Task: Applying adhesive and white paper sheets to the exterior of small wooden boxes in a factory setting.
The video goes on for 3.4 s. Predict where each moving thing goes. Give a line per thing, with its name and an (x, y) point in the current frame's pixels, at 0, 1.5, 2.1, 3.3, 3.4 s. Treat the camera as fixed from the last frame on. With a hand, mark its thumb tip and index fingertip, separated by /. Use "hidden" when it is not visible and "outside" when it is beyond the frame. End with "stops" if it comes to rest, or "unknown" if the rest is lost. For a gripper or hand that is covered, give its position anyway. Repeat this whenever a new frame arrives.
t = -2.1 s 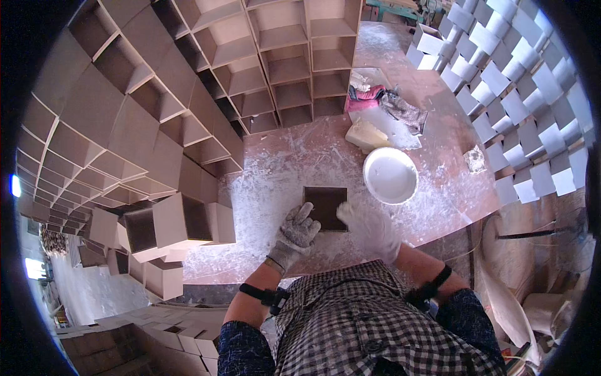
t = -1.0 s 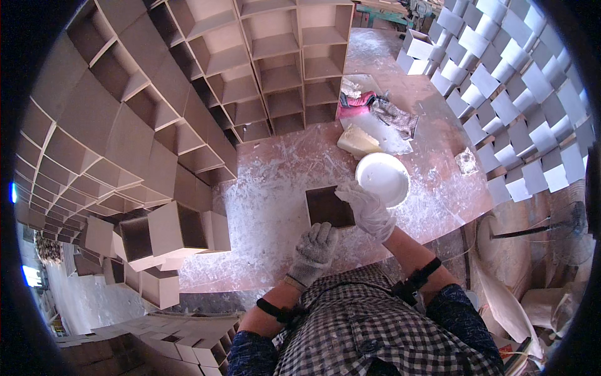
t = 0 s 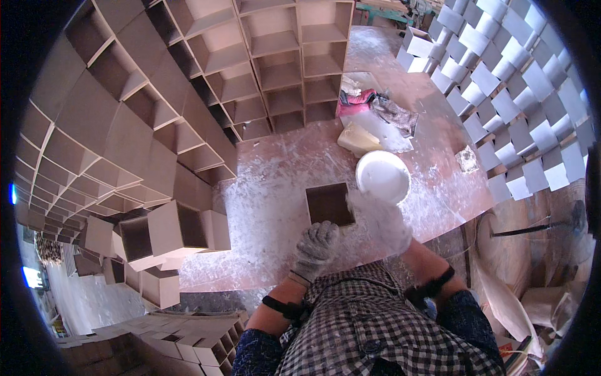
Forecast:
small open wooden box: (330, 206) (334, 223) (332, 225) (342, 238) (343, 237)
small paste-soaked rag: (354, 201) (360, 236) (376, 248) hidden hidden
left hand: (331, 238)/(333, 227) (340, 233)/(338, 231) (339, 233)/(337, 232) (341, 248)/(342, 243) (341, 248)/(342, 243)
right hand: (362, 215)/(352, 206) (370, 243)/(361, 234) (386, 254)/(373, 248) (392, 188)/(387, 182) (391, 189)/(387, 184)

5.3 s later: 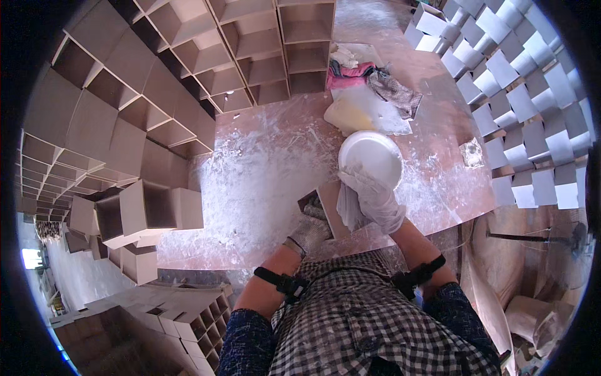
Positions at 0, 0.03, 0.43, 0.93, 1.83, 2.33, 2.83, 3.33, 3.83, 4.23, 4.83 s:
small open wooden box: (333, 209) (330, 209) (328, 211) (333, 206) (332, 209) (331, 204) (310, 202) (314, 206) (312, 205) (319, 202) (315, 206)
small paste-soaked rag: (349, 176) (344, 178) (344, 180) (335, 228) (344, 229) (361, 227) (315, 188) (336, 217) (318, 204) (322, 194) (317, 173)
left hand: (326, 232)/(329, 224) (324, 231)/(328, 224) (325, 237)/(330, 232) (330, 218)/(336, 210) (335, 246)/(334, 216) (332, 225)/(332, 207) (304, 194)/(312, 191) (312, 205)/(311, 203) (325, 214)/(321, 205) (322, 209)/(324, 200) (323, 212)/(319, 196)
right hand: (357, 203)/(344, 193) (355, 204)/(343, 195) (352, 202)/(341, 192) (339, 233)/(329, 228) (352, 237)/(335, 231) (368, 242)/(359, 235) (329, 211)/(313, 198) (343, 220)/(328, 210) (332, 216)/(313, 204) (333, 212)/(315, 201) (328, 190)/(312, 181)

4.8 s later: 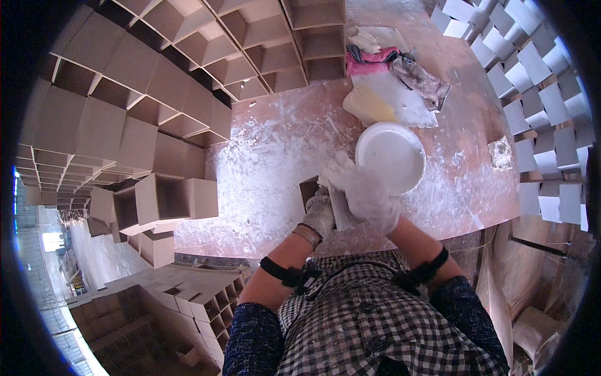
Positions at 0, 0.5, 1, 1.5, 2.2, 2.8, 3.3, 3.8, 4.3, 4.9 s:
small open wooden box: (335, 200) (335, 198) (330, 202) (328, 192) (332, 191) (338, 189) (333, 193) (337, 190) (327, 192) (324, 195)
small paste-soaked rag: (333, 170) (352, 168) (365, 223) (348, 214) (351, 167) (340, 208) (324, 169) (366, 171) (373, 207) (403, 164)
left hand: (343, 207)/(340, 189) (341, 203)/(333, 187) (333, 206)/(336, 192) (342, 210)/(343, 189) (337, 193)/(334, 182) (343, 199)/(338, 186) (338, 199)/(335, 187) (339, 196)/(334, 184) (327, 199)/(325, 187) (313, 199)/(316, 189)
right hand: (344, 189)/(328, 179) (371, 191)/(359, 170) (374, 240)/(365, 228) (352, 221)/(342, 207) (356, 187)/(347, 173) (346, 219)/(333, 205) (336, 195)/(316, 179) (366, 200)/(351, 181) (382, 222)/(370, 210) (405, 174)/(398, 164)

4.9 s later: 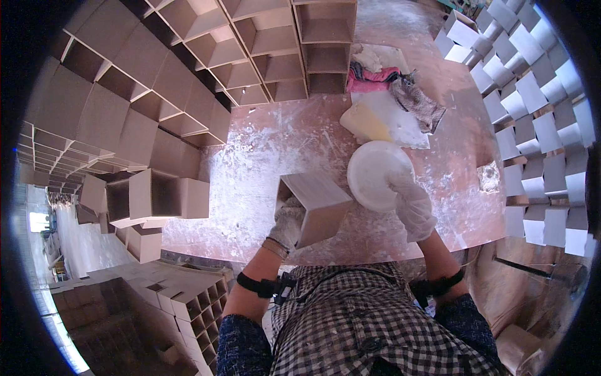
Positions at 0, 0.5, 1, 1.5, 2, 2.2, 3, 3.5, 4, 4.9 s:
small open wooden box: (315, 206) (320, 209) (322, 207) (319, 210) (325, 207) (328, 206) (327, 205) (321, 208) (322, 208) (318, 207)
small paste-soaked rag: (393, 182) (402, 211) (344, 213) (339, 207) (344, 184) (333, 228) (318, 199) (340, 192) (324, 178) (359, 244)
left hand: (304, 208)/(307, 199) (306, 206)/(314, 201) (314, 197)/(326, 196) (322, 205)/(330, 198) (326, 203)/(336, 197) (327, 213)/(327, 203) (332, 208)/(332, 200) (323, 212)/(325, 200) (323, 202)/(332, 200) (306, 202)/(313, 199)
right hand: (395, 192)/(389, 182) (405, 230)/(400, 217) (351, 228)/(336, 210) (344, 229)/(327, 212) (347, 215)/(334, 194) (333, 236)/(314, 221) (326, 221)/(307, 208) (345, 212)/(330, 199) (331, 209)/(318, 190) (363, 253)/(352, 245)

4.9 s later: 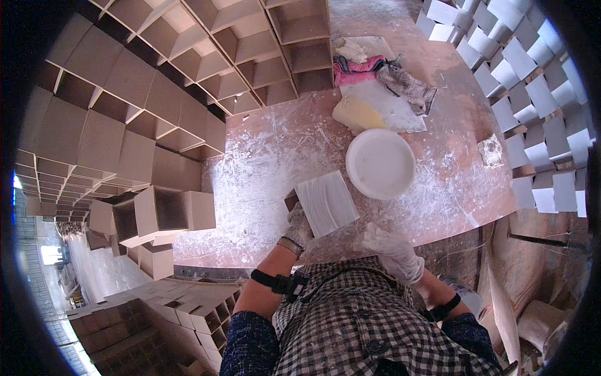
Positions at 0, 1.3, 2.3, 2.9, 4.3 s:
small open wooden box: (324, 203) (319, 205) (302, 226) (322, 212) (338, 202)
small paste-soaked rag: (370, 236) (406, 189) (409, 198) stops
larger cream wiping cloth: (489, 150) (489, 150) (491, 151) (351, 190) (340, 248)
left hand: (312, 200)/(319, 196) (298, 197)/(310, 197) (273, 226)/(298, 221) (305, 202)/(322, 198) (338, 207)/(337, 197)
right hand: (373, 243)/(361, 237) (406, 201)/(400, 191) (477, 153)/(492, 140) (371, 214)/(358, 197) (348, 261)/(334, 245)

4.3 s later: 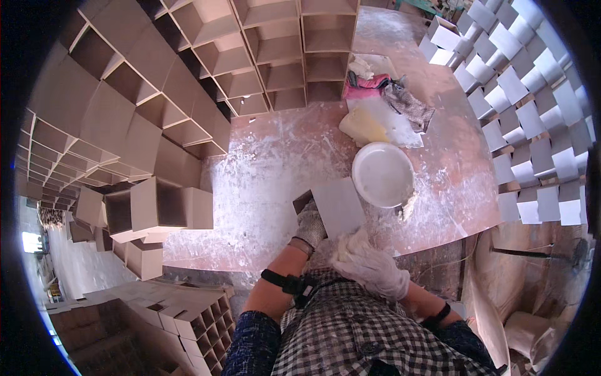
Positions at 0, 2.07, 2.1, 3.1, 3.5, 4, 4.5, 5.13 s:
small open wooden box: (333, 208) (312, 223) (312, 223) (324, 216) (314, 216) (312, 229) (318, 216) (320, 215)
larger cream wiping cloth: (348, 246) (336, 216) (335, 225) (356, 258) (353, 220) (354, 227) (341, 192) (342, 234)
left hand: (334, 212)/(331, 203) (310, 220)/(314, 213) (312, 222)/(315, 214) (324, 220)/(323, 210) (318, 223)/(316, 210) (310, 212)/(317, 207) (304, 206)/(319, 203) (318, 220)/(322, 212)
right hand: (350, 262)/(337, 246) (323, 221)/(314, 206) (326, 230)/(316, 217) (362, 253)/(352, 243) (354, 231)/(341, 216) (339, 241)/(332, 225) (332, 218)/(322, 205) (335, 249)/(323, 237)

